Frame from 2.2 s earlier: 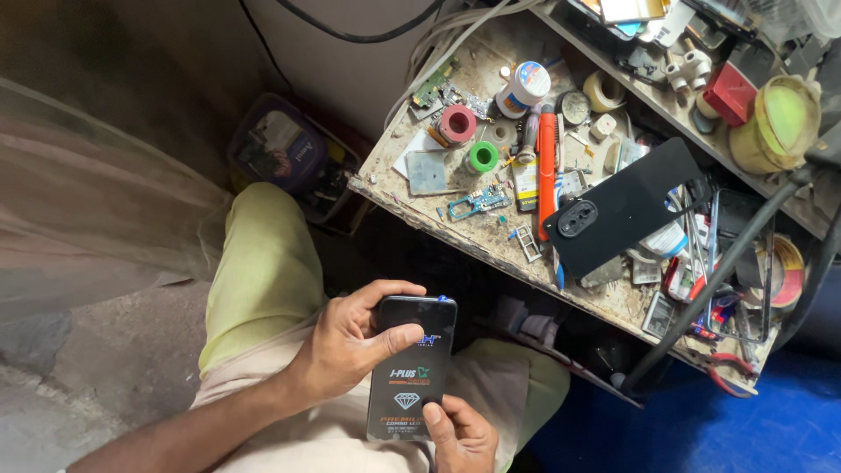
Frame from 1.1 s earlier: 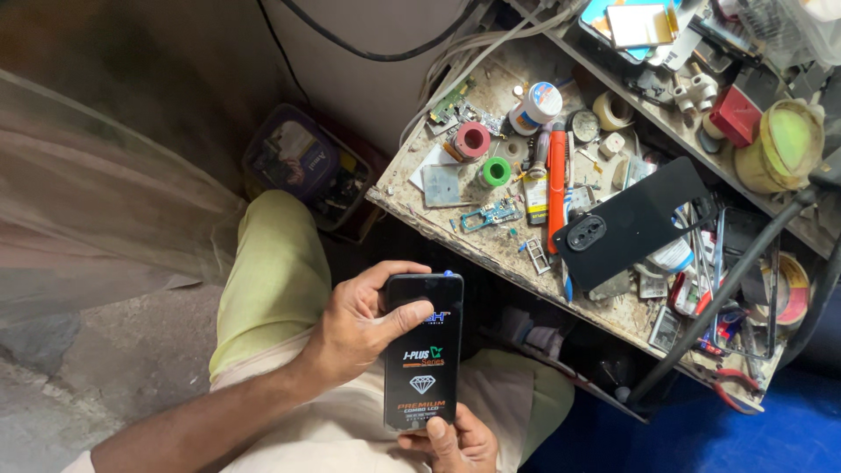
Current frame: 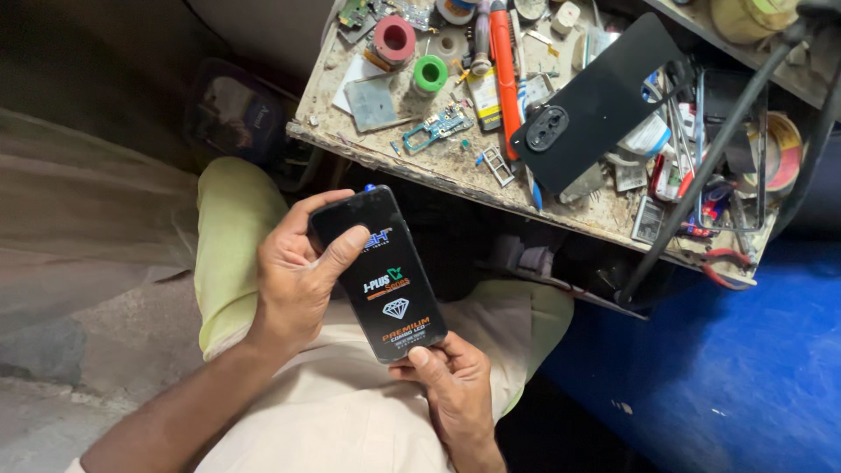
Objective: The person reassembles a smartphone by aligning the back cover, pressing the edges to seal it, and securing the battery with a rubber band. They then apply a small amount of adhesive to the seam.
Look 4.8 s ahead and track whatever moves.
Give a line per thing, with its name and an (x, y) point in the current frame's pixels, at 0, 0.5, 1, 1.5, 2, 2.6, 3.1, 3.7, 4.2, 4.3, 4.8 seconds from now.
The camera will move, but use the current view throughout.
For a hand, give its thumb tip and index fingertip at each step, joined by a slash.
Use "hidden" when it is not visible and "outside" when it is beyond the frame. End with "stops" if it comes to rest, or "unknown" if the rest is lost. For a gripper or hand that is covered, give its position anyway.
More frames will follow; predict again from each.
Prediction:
black smartphone: (378, 275) (371, 270) (364, 275) (365, 275) (358, 273) (354, 275) (354, 273) (357, 282) stops
left hand: (360, 235)/(350, 195) (344, 239)/(331, 199) (325, 237)/(315, 213) (323, 240)/(315, 215) (319, 239)/(307, 213) (327, 254)/(304, 217) (338, 263)/(306, 214) (325, 256)/(309, 224) (324, 255)/(315, 225) (324, 257)/(309, 221) (332, 268)/(308, 224)
right hand: (418, 349)/(406, 335) (421, 340)/(411, 327) (428, 336)/(436, 294) (424, 329)/(418, 310) (421, 334)/(412, 319) (418, 333)/(411, 322) (419, 332)/(410, 322) (414, 330)/(412, 331) (417, 333)/(414, 337) (420, 332)/(413, 324) (422, 319)/(405, 313)

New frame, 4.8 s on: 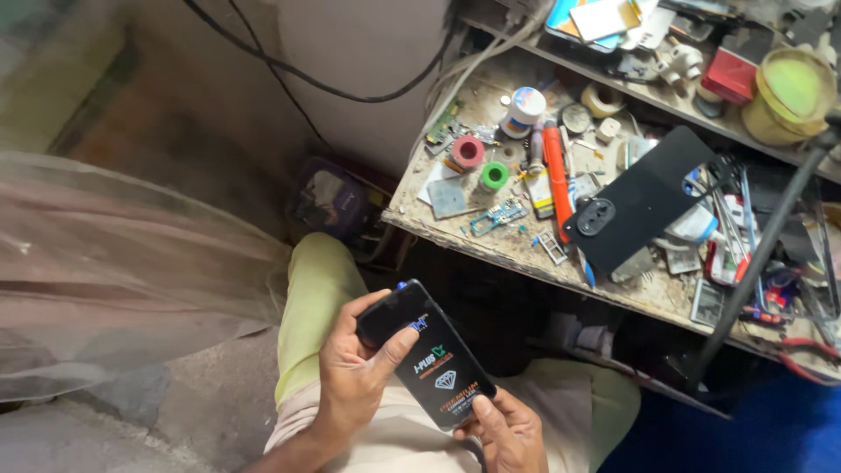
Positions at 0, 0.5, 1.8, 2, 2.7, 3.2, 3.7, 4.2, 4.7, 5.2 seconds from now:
left hand: (408, 335)/(391, 297) (412, 331)/(390, 286) (415, 324)/(398, 282) (418, 330)/(398, 284) (420, 341)/(397, 288) (422, 332)/(397, 280) (422, 337)/(395, 285) (425, 341)/(401, 284) (426, 339)/(409, 276) (433, 337)/(416, 261)
right hand: (481, 398)/(465, 390) (480, 403)/(462, 392) (475, 419)/(461, 402) (477, 417)/(464, 402) (477, 412)/(462, 405) (473, 416)/(462, 399) (474, 413)/(469, 396) (481, 409)/(464, 393) (479, 399)/(463, 386) (473, 398)/(462, 378)

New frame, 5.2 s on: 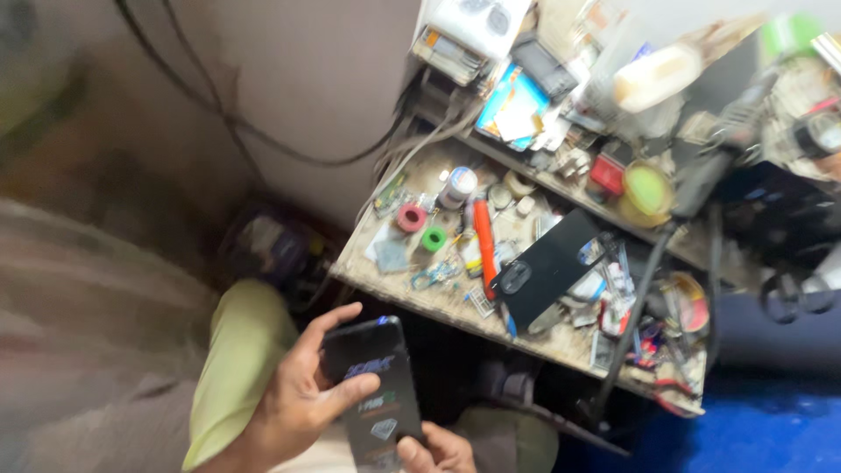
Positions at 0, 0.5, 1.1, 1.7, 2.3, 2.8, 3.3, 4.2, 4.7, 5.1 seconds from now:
black smartphone: (373, 401) (352, 313) (333, 317) (318, 320) (332, 338) (328, 353) (339, 352) (352, 372) stops
red rubber band: hidden hidden hidden hidden (473, 185) (462, 230) stops
bunch of red rubber bands: hidden hidden hidden hidden (499, 205) (501, 204) (506, 384) hidden hidden hidden
left hand: (370, 384)/(357, 311) (327, 320)/(349, 272) (331, 301)/(338, 266) (306, 309)/(310, 269) (324, 320)/(318, 258) (323, 336)/(319, 271) (333, 332)/(323, 259) (347, 356)/(339, 281) (347, 360)/(336, 283) (345, 366)/(336, 289)
right hand: (402, 446)/(392, 426) (629, 136)/(616, 128) (564, 0)/outside outside (485, 213)/(489, 207) (497, 209)/(497, 207) (508, 305)/(517, 290) (534, 371)/(534, 351) (511, 373)/(504, 353) (495, 268)/(492, 256)

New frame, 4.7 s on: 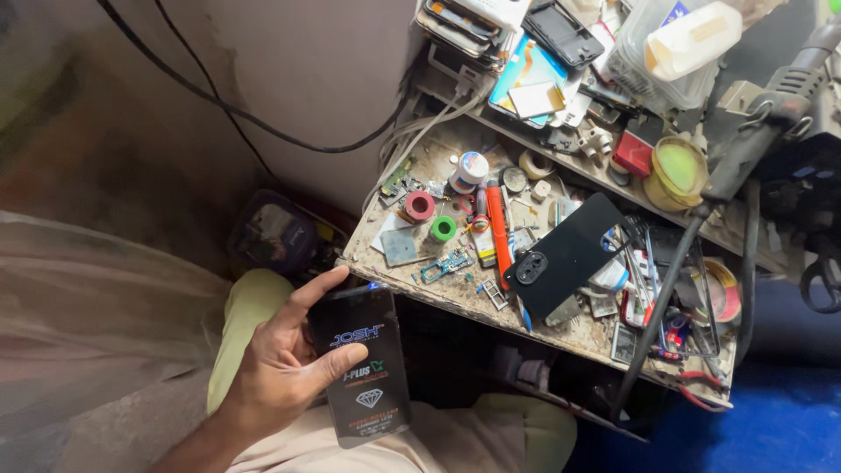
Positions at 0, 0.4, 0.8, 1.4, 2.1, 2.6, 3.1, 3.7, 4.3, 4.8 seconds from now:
black smartphone: (360, 367) (359, 368) (358, 360) (374, 344) (380, 333) (414, 316) (406, 318) (401, 333) (404, 330) (405, 352)
red rubber band: (481, 225) (481, 225) (474, 220) (466, 216) (468, 215) (421, 286) (414, 291) (405, 296) (423, 310) (503, 299)
left hand: (357, 353)/(344, 272) (355, 359)/(344, 278) (355, 351)/(343, 269) (376, 335)/(389, 301) (384, 323)/(396, 298) (421, 316)/(428, 287) (410, 295)/(415, 287) (404, 309)/(413, 302) (409, 307)/(413, 300) (414, 333)/(424, 268)
right hand: (531, 371)/(524, 350) (512, 253)/(509, 240) (487, 223)/(489, 213) (476, 212)/(474, 201) (482, 209)/(482, 208) (432, 291)/(433, 292) (423, 303)/(428, 264) (416, 300)/(419, 289) (441, 318)/(429, 322) (502, 304)/(491, 278)

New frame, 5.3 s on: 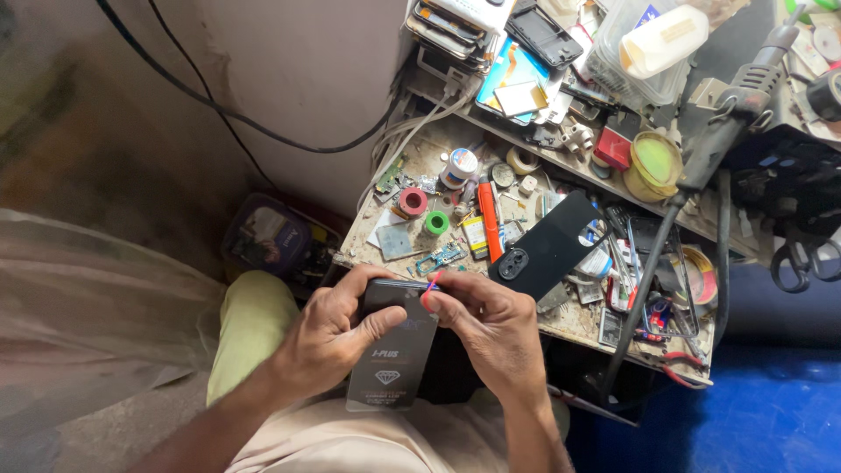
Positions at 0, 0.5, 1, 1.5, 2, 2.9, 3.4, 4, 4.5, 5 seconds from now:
black smartphone: (393, 344) (378, 322) (401, 356) (390, 319) (378, 291) (403, 343) (400, 343) (425, 340) (405, 293) (398, 309)
red rubber band: (428, 290) (468, 291) (388, 378) hidden hidden (438, 309) (431, 333) (460, 339) (420, 291) (407, 302)
left hand: (402, 315)/(398, 283) (372, 281)/(368, 261) (352, 306)/(388, 233) (398, 303)/(392, 265) (384, 280)/(359, 261) (418, 351)/(391, 259) (411, 347)/(400, 319) (428, 343)/(409, 301) (412, 269)/(389, 228) (359, 267)/(363, 237)
right hand: (434, 299)/(432, 278) (459, 318)/(460, 285) (425, 383)/(396, 377) (434, 376)/(426, 349) (423, 350)/(421, 342) (432, 325)/(446, 292) (422, 345)/(430, 317) (430, 384)/(407, 375) (482, 356)/(448, 343) (446, 374)/(425, 358)

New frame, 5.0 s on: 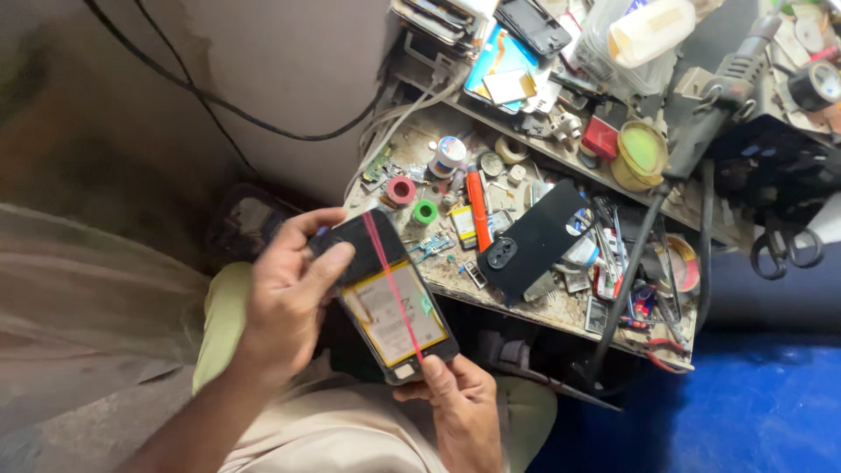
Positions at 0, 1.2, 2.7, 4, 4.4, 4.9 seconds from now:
black smartphone: (385, 296) (392, 344) (345, 358) (327, 341) (328, 344) (328, 353)
red rubber band: (394, 289) (391, 335) (361, 354) (339, 339) (333, 341) (329, 349)
SIM card tray: (474, 275) (474, 275) (474, 275) (461, 270) (482, 256) (377, 298)
left hand: (345, 254)/(348, 224) (333, 342)/(348, 322) (324, 321)/(335, 285) (323, 325)/(355, 302) (320, 313)/(342, 292) (322, 316)/(352, 283)
right hand: (434, 359)/(412, 345) (455, 369)/(448, 344) (406, 389)/(386, 377) (467, 281)/(475, 276) (490, 270)/(492, 268) (395, 302)/(394, 289)

